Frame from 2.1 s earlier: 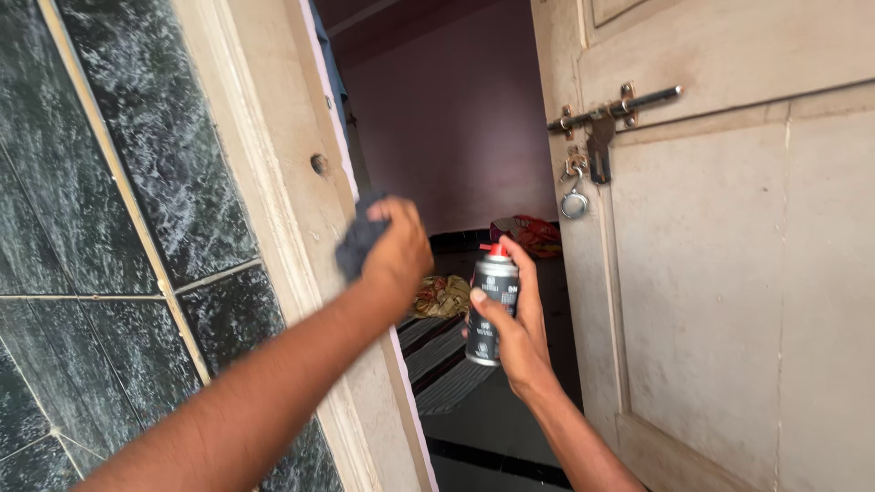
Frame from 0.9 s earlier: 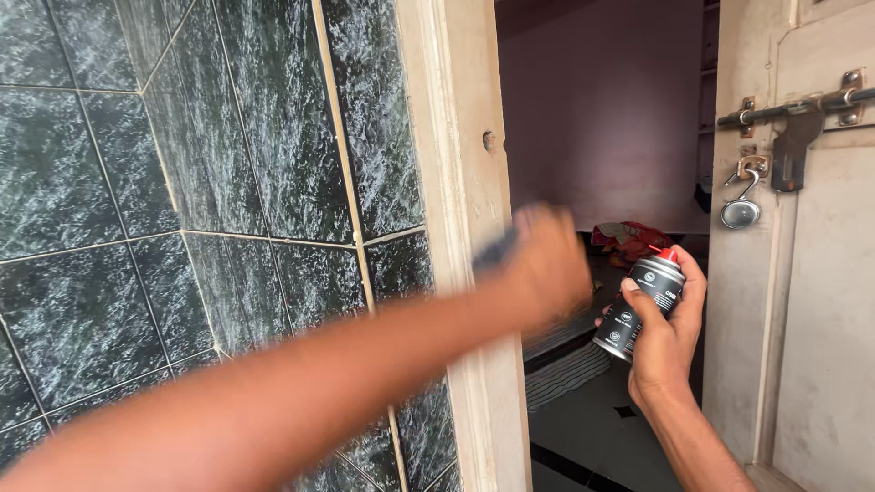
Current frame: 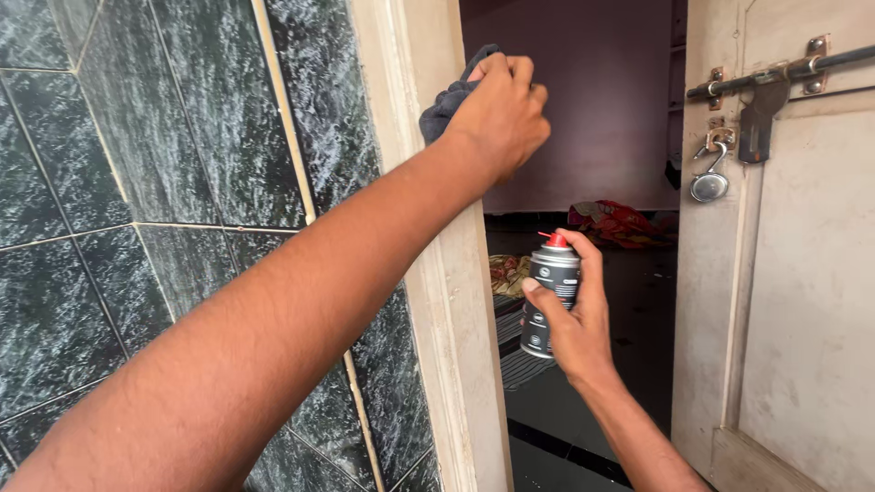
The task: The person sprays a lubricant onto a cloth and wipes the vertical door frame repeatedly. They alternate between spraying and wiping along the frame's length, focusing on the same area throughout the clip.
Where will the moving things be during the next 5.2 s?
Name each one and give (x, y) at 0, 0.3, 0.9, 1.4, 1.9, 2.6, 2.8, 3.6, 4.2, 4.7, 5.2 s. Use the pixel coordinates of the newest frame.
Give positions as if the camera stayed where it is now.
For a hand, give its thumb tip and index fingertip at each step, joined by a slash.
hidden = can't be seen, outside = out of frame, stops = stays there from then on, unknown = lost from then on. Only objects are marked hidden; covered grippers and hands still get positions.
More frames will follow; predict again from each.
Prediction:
black spray can with red nozzle: (550, 298) (539, 300) (552, 303) (534, 337) (574, 328) (579, 316) (585, 317) (581, 309) (580, 293) (556, 270) (554, 274)
dark grey cloth: (454, 100) (458, 96) (465, 173) (473, 184) (479, 319) (484, 168) (484, 312) (458, 133) (451, 139) (434, 80) (445, 54)
left hand: (502, 146)/(502, 121) (506, 144)/(502, 123) (515, 215)/(509, 202) (508, 231)/(508, 213) (512, 356)/(509, 339) (525, 203)/(517, 185) (516, 345)/(516, 319) (510, 146)/(503, 131) (501, 165)/(500, 148) (496, 98)/(492, 94) (482, 129)/(480, 113)
right hand: (528, 282)/(560, 229) (518, 289)/(544, 233) (528, 289)/(558, 237) (511, 337)/(517, 279) (556, 313)/(580, 265) (564, 301)/(592, 262) (568, 296)/(599, 253) (563, 295)/(589, 250) (565, 278)/(590, 233) (546, 247)/(573, 201) (539, 255)/(565, 201)

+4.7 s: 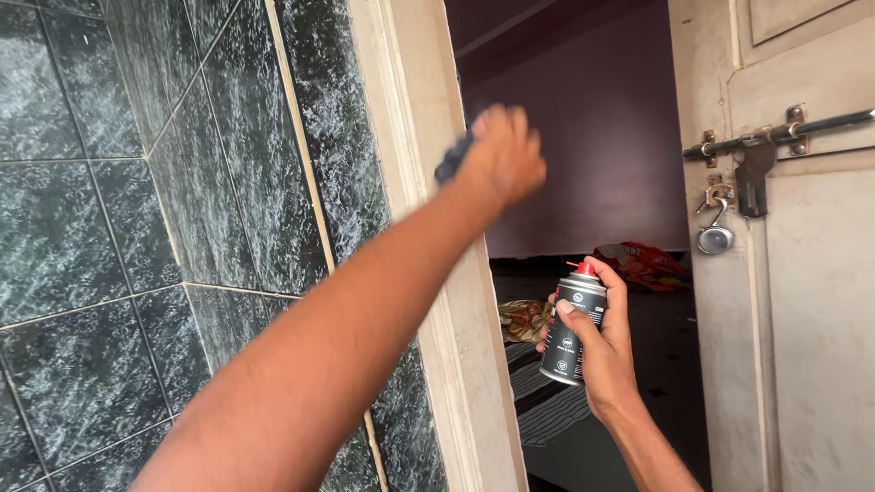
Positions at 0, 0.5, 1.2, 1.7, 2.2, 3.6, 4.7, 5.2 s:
black spray can with red nozzle: (573, 327) (570, 332) (579, 333) (586, 336) (589, 338) (598, 334) (616, 326) (598, 318)
dark grey cloth: (455, 157) (462, 141) (470, 234) (479, 325) (471, 296) (496, 365) (495, 353) (517, 374)
left hand: (510, 170)/(507, 165) (497, 200)/(495, 186) (495, 280)/(487, 273) (496, 383)/(493, 369) (490, 347)/(497, 331) (531, 408)/(529, 385) (528, 399)/(526, 380) (501, 360)/(494, 338)
right hand: (561, 306)/(586, 261) (554, 313)/(578, 262) (563, 316)/(591, 266) (570, 318)/(597, 269) (574, 321)/(601, 272) (585, 314)/(613, 272) (607, 306)/(631, 263) (576, 300)/(623, 249)

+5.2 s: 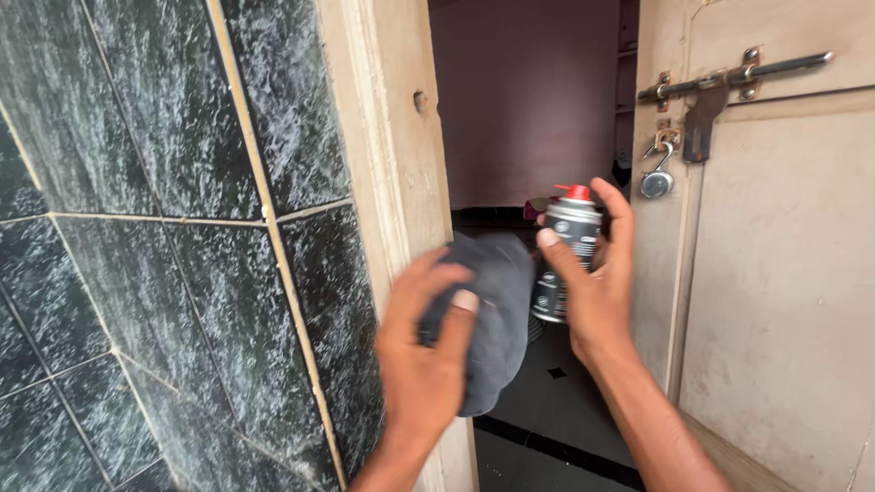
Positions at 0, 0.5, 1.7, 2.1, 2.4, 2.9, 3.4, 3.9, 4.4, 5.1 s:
black spray can with red nozzle: (565, 257) hidden hidden (513, 331) (509, 328) (503, 310) (484, 312) (480, 303) (491, 315) (479, 300)
dark grey cloth: (483, 317) (480, 282) (485, 286) (530, 277) (586, 267) (561, 280) (552, 326) (537, 309) (554, 325) (560, 288)
left hand: (465, 303)/(457, 279) (440, 270)/(432, 238) (460, 291)/(487, 287) (462, 274)/(493, 276) (494, 275)/(478, 269) (540, 286)/(457, 254) (520, 296)/(462, 258) (521, 299)/(452, 256) (531, 313)/(466, 266) (520, 298)/(453, 244)
right hand: (544, 237)/(594, 182) (496, 261)/(502, 222) (503, 252)/(475, 254) (564, 247)/(524, 241) (635, 226)/(597, 208) (573, 262)/(555, 249) (583, 281)/(557, 281) (581, 318)/(513, 370) (568, 281)/(545, 271) (615, 285)/(539, 278)

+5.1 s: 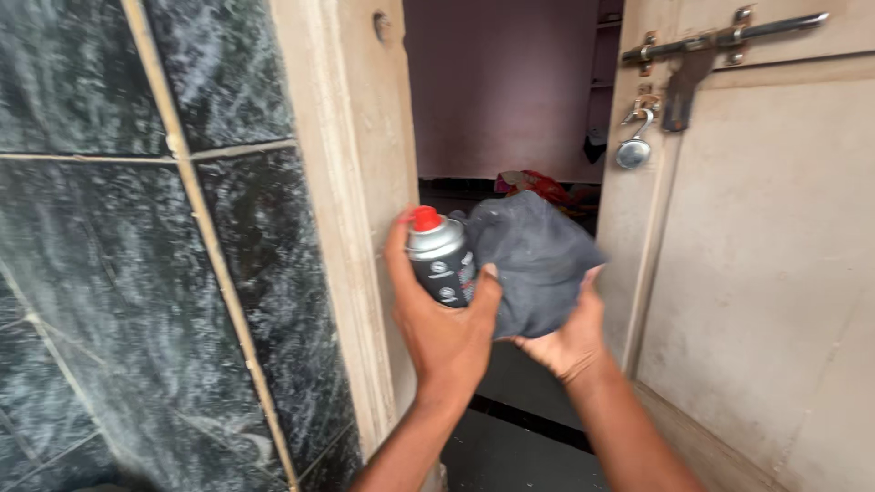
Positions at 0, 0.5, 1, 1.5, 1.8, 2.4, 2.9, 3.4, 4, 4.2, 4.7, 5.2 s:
black spray can with red nozzle: (443, 273) (423, 274) (427, 278) (433, 267) (443, 268) (459, 259) (471, 282) (450, 289) (358, 251) (345, 253) (306, 252) (319, 262)
dark grey cloth: (533, 262) (520, 253) (507, 275) (550, 230) (537, 271) (568, 291) (536, 266) (520, 286) (442, 268) (429, 257) (460, 206) (423, 255)
left hand: (489, 272)/(413, 207) (474, 269)/(394, 201) (471, 288)/(441, 204) (485, 260)/(415, 194) (483, 263)/(438, 205) (496, 264)/(434, 196) (510, 280)/(465, 221) (491, 292)/(446, 222) (387, 235)/(355, 191) (322, 214)/(313, 176) (295, 221)/(271, 153) (326, 223)/(295, 171)
right hand: (591, 259)/(511, 251) (552, 244)/(520, 230) (542, 261)/(505, 262) (552, 224)/(544, 207) (563, 259)/(544, 218) (615, 277)/(587, 234) (545, 250)/(532, 233) (519, 279)/(498, 269) (422, 287)/(445, 242) (402, 278)/(432, 222) (443, 246)/(476, 157) (415, 264)/(449, 209)

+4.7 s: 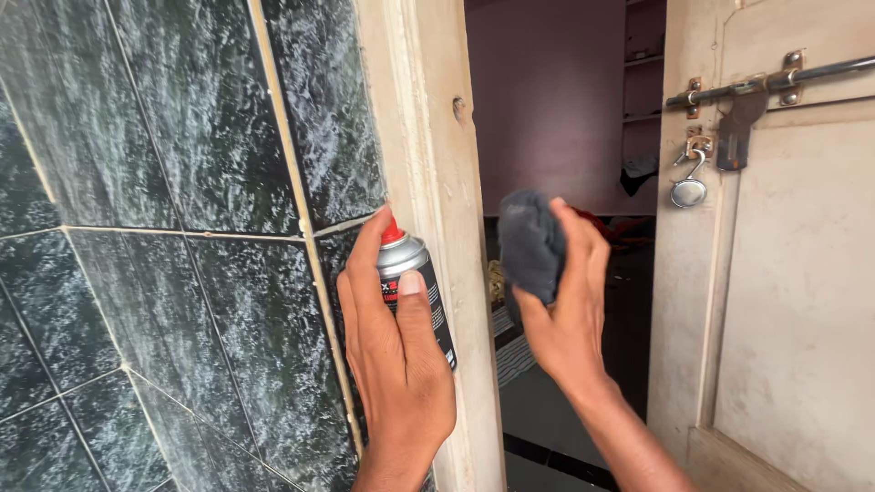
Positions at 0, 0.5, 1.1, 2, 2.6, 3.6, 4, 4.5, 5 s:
black spray can with red nozzle: (414, 298) (422, 307) (419, 316) (413, 316) (412, 314) (379, 320) (383, 323) (373, 335) (376, 334)
dark grey cloth: (530, 250) (493, 295) (508, 299) (481, 291) (483, 267) (465, 315) (460, 304) (447, 254) (465, 289)
left hand: (408, 272)/(383, 214) (430, 272)/(398, 227) (432, 289)/(408, 239) (441, 287)/(397, 243) (436, 283)/(396, 240) (399, 289)/(355, 238) (395, 286)/(360, 240) (380, 294)/(352, 244) (379, 281)/(356, 239)
right hand: (514, 287)/(546, 207) (488, 304)/(515, 252) (497, 299)/(517, 254) (476, 320)/(493, 264) (475, 289)/(493, 227) (484, 359)/(444, 299) (467, 347)/(437, 290) (457, 304)/(431, 237) (469, 331)/(453, 271)

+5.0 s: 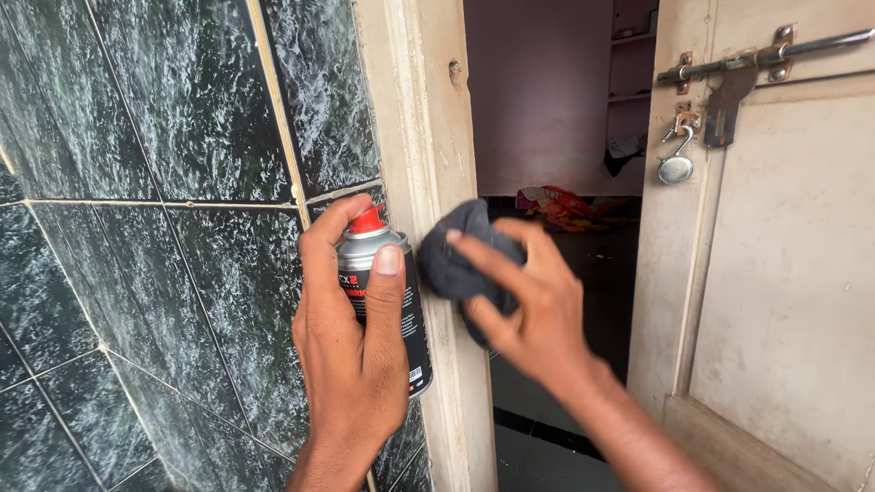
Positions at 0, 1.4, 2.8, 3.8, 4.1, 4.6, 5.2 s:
black spray can with red nozzle: (381, 303) (414, 289) (378, 296) (373, 297) (397, 309) (405, 305) (407, 311)
dark grey cloth: (469, 260) (489, 244) (478, 284) (461, 310) (491, 270) (501, 341) (467, 319)
left hand: (384, 248)/(358, 205) (422, 242)/(394, 199) (396, 236)/(383, 197) (386, 232)/(371, 200) (416, 244)/(401, 212) (421, 248)/(404, 216) (420, 251)/(407, 215)
right hand: (471, 302)/(456, 241) (480, 246)/(499, 195) (478, 317)/(469, 251) (481, 349)/(446, 301) (488, 284)/(495, 226) (500, 358)/(510, 308) (456, 361)/(446, 305)

